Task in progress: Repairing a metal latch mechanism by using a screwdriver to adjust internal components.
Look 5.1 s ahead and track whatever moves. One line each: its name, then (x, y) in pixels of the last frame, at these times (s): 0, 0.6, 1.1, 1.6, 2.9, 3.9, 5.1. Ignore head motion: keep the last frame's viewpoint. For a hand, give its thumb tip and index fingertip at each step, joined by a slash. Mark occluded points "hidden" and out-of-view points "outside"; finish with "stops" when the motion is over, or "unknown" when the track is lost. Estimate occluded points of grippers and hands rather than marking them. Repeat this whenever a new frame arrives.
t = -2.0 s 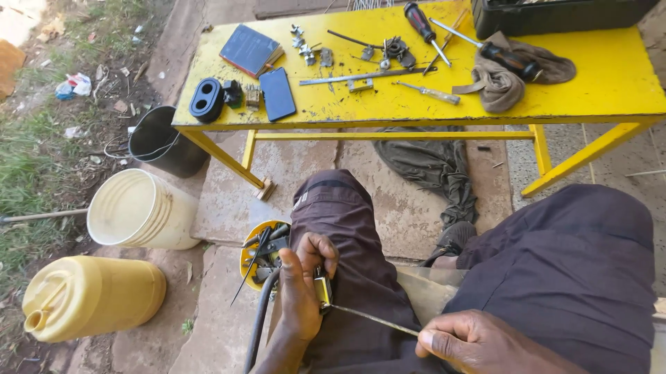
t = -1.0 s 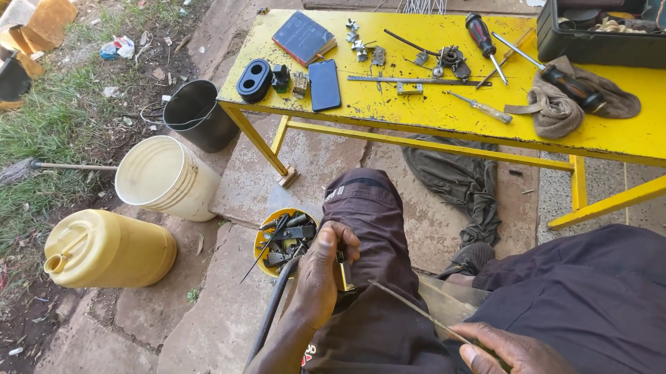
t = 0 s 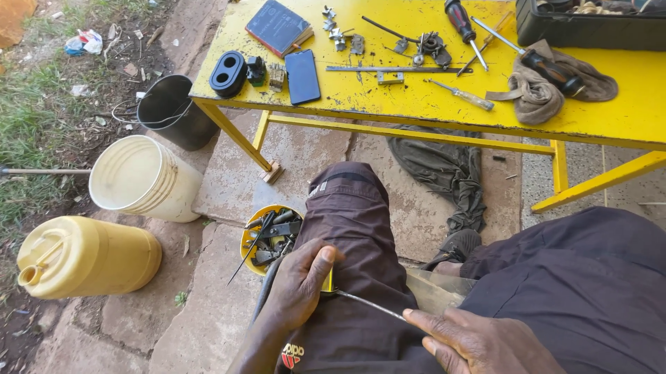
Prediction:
small brass and black latch mechanism: (327, 280) (315, 280) (314, 282) (312, 281) (319, 276) (312, 276) (324, 277)
long screwdriver with green handle: (401, 318) (394, 330) (395, 330) (395, 324) (396, 320) (384, 312) (373, 325)
left hand: (330, 249)/(340, 261) (318, 241)/(321, 266) (305, 241)/(318, 266) (286, 238)/(309, 261) (303, 242)/(317, 259) (298, 242)/(316, 260) (320, 243)/(332, 264)
right hand: (432, 346)/(408, 311) (412, 346)/(402, 334) (415, 344)/(400, 343) (409, 332)/(393, 333) (414, 339)/(403, 314) (404, 336)/(395, 309) (386, 349)/(385, 314)

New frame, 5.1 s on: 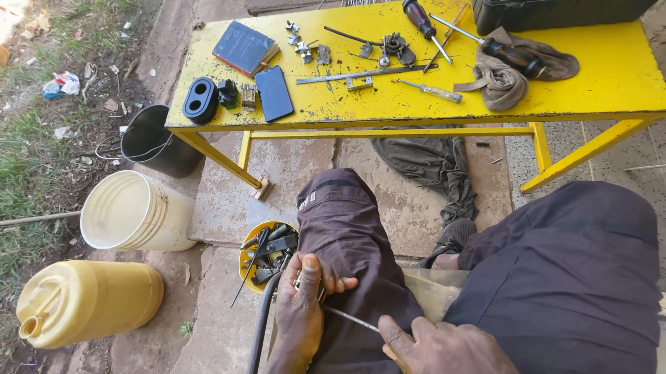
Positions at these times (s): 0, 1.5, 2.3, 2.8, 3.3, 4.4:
small brass and black latch mechanism: (318, 290) (310, 284) (323, 299) (306, 280) (315, 282) (324, 287)
long screwdriver with green handle: (376, 329) (401, 302) (388, 313) (399, 308) (395, 316) (395, 327)
left hand: (310, 257)/(325, 275) (270, 249)/(314, 269) (316, 254)/(326, 286) (281, 239)/(306, 266) (295, 241)/(317, 266) (309, 254)/(328, 272)
right hand: (391, 352)/(386, 317) (423, 326)/(406, 293) (408, 336)/(394, 307) (416, 329)/(404, 302) (421, 338)/(402, 307) (405, 329)/(393, 341)

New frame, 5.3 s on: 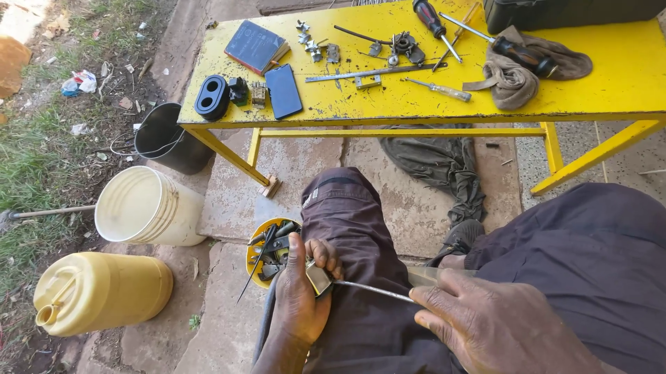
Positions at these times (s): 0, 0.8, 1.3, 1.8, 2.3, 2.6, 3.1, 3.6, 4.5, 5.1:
small brass and black latch mechanism: (317, 278) (315, 285) (321, 274) (322, 275) (326, 281) (330, 285) (312, 271) (323, 279) stops
long screwdriver with green handle: (407, 299) (405, 303) (404, 309) (401, 309) (400, 312) (398, 331) (423, 311) (427, 308) (411, 304) (406, 299)
left hand: (291, 235)/(318, 265) (301, 246)/(317, 269) (303, 238)/(329, 261) (304, 238)/(328, 261) (316, 242)/(333, 264) (325, 250)/(337, 272) (300, 237)/(319, 255) (334, 253)/(315, 258) (342, 250)/(319, 259) (328, 243)/(323, 260)
right hand: (422, 325)/(415, 301) (415, 309)/(410, 301) (423, 325)/(414, 302) (421, 328)/(411, 303) (427, 334)/(414, 311) (411, 343)/(422, 359) (451, 341)/(442, 321) (452, 326)/(439, 308) (442, 325)/(420, 300) (433, 314)/(412, 291)

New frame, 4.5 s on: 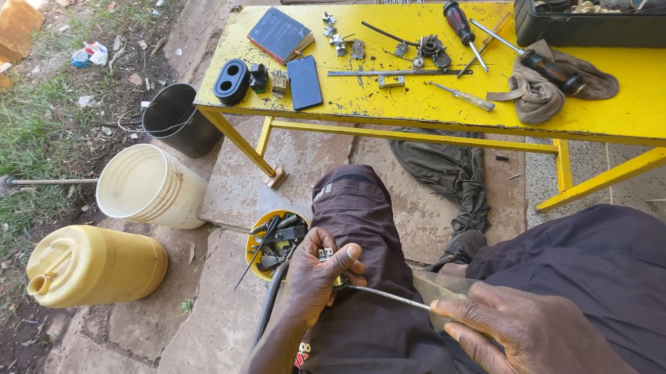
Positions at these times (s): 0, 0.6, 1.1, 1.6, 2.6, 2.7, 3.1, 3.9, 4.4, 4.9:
small brass and black latch mechanism: (333, 269) (332, 274) (332, 275) (327, 271) (340, 257) (343, 257) (327, 260) (327, 268) (338, 263) (343, 270)
long screwdriver with green handle: (424, 306) (418, 302) (411, 305) (409, 312) (420, 297) (418, 295) (416, 294) (404, 305) (418, 322) (426, 310)
left hand: (356, 246)/(332, 253) (343, 237)/(336, 255) (327, 233)/(337, 253) (314, 233)/(328, 249) (333, 245)/(350, 231) (338, 247)/(350, 238) (335, 240)/(338, 247) (309, 223)/(338, 254) (317, 223)/(349, 250) (363, 260)/(350, 272)
right hand: (454, 330)/(434, 304) (445, 319)/(423, 294) (432, 325)/(420, 299) (427, 310)/(411, 322) (455, 327)/(431, 294) (457, 324)/(430, 295) (466, 316)/(431, 291) (455, 339)/(413, 300) (430, 337)/(416, 318) (448, 328)/(431, 306)

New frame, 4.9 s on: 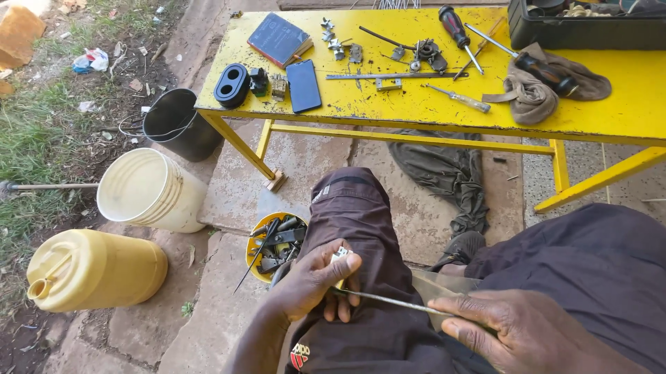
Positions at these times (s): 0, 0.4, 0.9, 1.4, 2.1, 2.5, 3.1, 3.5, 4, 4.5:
small brass and black latch mechanism: (340, 269) (335, 267) (335, 269) (336, 264) (334, 260) (333, 259) (332, 256) (329, 248) (328, 265) (332, 272)
long screwdriver with green handle: (423, 309) (418, 309) (411, 326) (435, 308) (430, 312) (418, 314) (404, 302) (408, 296) (424, 287) (422, 294)
left hand: (360, 260)/(347, 272) (340, 243)/(343, 268) (326, 236)/(340, 255) (330, 233)/(347, 252) (327, 238)/(338, 242) (336, 243)/(343, 232) (324, 242)/(334, 239) (347, 258)/(347, 232) (327, 233)/(332, 258) (345, 241)/(336, 264)
right hand: (444, 326)/(427, 305) (436, 337)/(418, 301) (421, 343)/(408, 315) (446, 325)/(431, 305) (445, 330)/(430, 310) (434, 335)/(416, 304) (429, 325)/(410, 296) (426, 320)/(415, 288) (437, 300)/(426, 277) (438, 308)/(426, 287)

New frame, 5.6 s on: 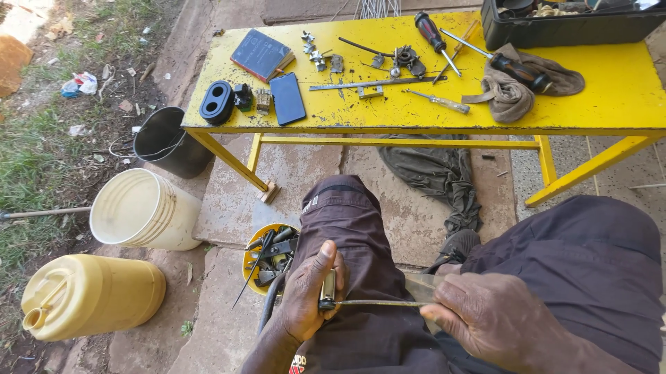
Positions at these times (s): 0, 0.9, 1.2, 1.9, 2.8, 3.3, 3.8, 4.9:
small brass and black latch mechanism: (328, 288) (332, 283) (336, 291) (336, 274) (340, 276) (359, 281) (358, 279) (345, 270)
long screwdriver with green handle: (415, 303) (411, 315) (416, 325) (410, 305) (418, 290) (433, 285) (436, 323) (407, 328)
left hand: (329, 242)/(341, 284) (335, 240)/(344, 276) (334, 245)/(347, 284) (334, 229)/(348, 275) (318, 238)/(351, 269) (345, 251)/(359, 273) (356, 246)/(366, 257) (334, 235)/(349, 229)
right hand: (426, 312)/(448, 308) (421, 321)/(452, 334) (421, 321)/(465, 331) (418, 313)/(444, 326) (435, 302)/(445, 327) (432, 308)/(435, 317) (458, 339)/(448, 328) (428, 341)/(411, 321)

